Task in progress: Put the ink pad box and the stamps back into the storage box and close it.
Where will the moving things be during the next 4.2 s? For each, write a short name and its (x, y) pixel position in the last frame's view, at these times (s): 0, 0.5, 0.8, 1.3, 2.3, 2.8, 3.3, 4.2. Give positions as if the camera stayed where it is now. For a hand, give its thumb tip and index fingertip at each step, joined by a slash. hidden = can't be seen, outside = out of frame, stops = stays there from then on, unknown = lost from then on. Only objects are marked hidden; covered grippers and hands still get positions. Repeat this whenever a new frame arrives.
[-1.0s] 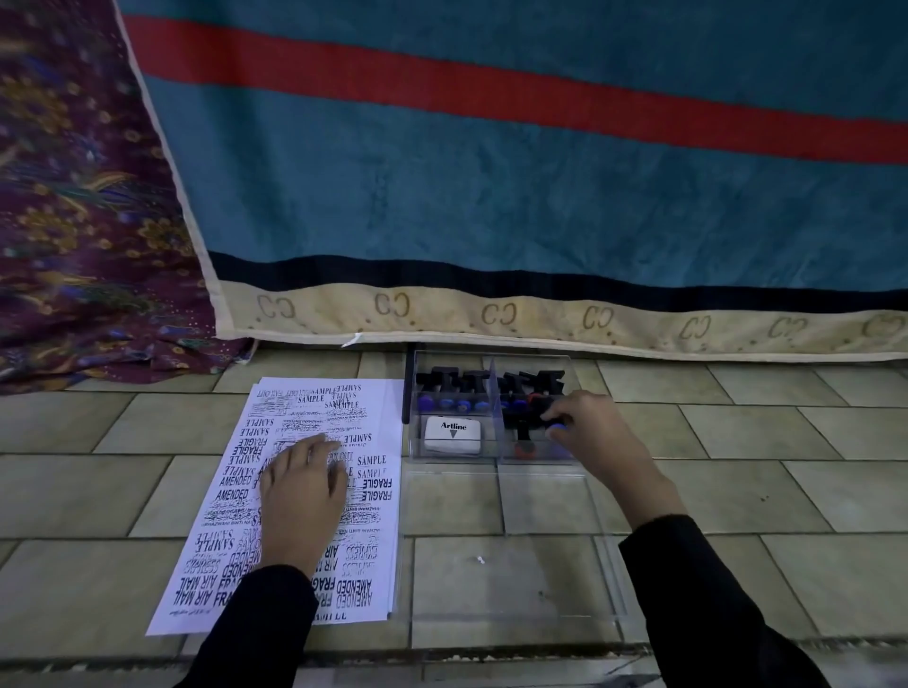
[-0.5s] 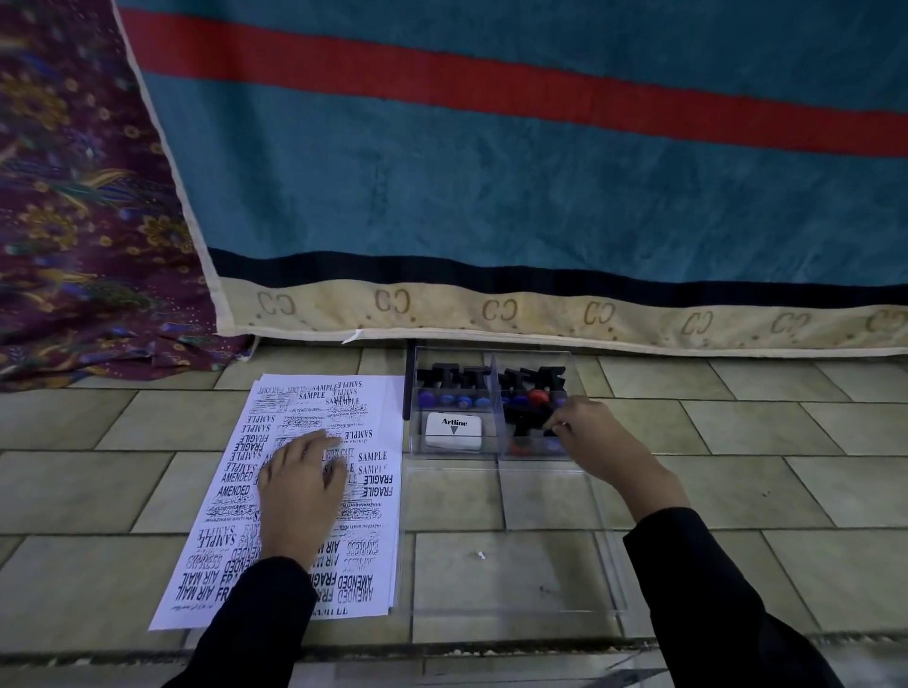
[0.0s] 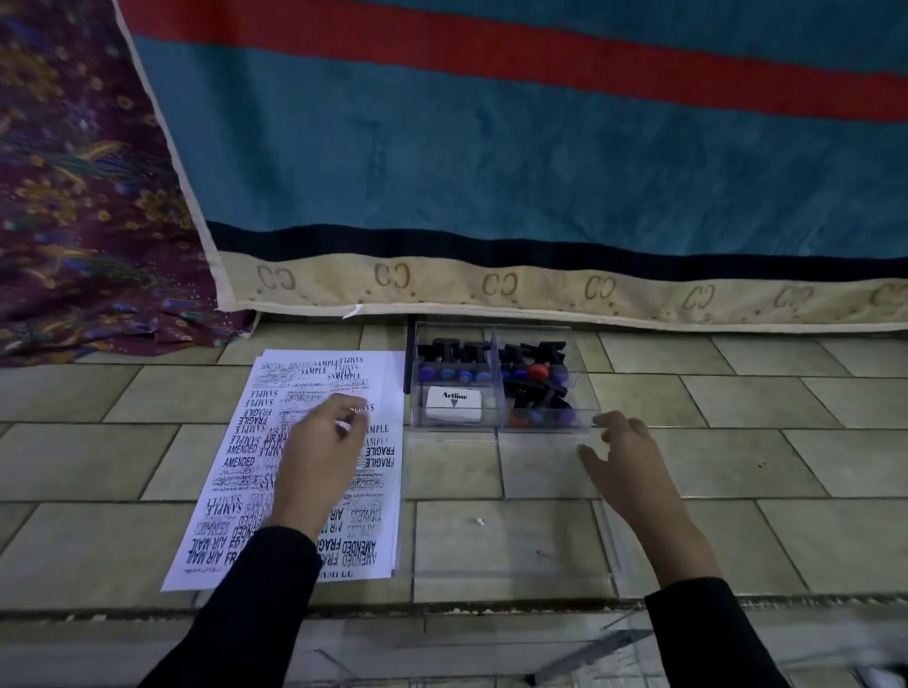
clear plastic lid: (514, 511) (509, 510) (511, 493) (494, 363) (498, 366) (499, 369) (497, 372) (503, 427)
clear storage box with stamps and ink pad: (497, 379) (497, 379) (497, 379) (497, 379) (497, 379) (497, 379) (498, 384) (504, 443)
left hand: (363, 412)/(372, 406) (401, 477)/(397, 474) (405, 480)/(402, 463) (402, 360)/(399, 345) (415, 360)/(409, 345) (412, 363)/(413, 364) (409, 366)/(410, 382) (399, 420)/(406, 411)
right hand: (582, 447)/(594, 419) (616, 500)/(609, 490) (616, 477)/(612, 460) (589, 357)/(583, 347) (593, 355)/(583, 350) (590, 360)/(582, 356) (589, 373)/(586, 393) (605, 425)/(600, 445)

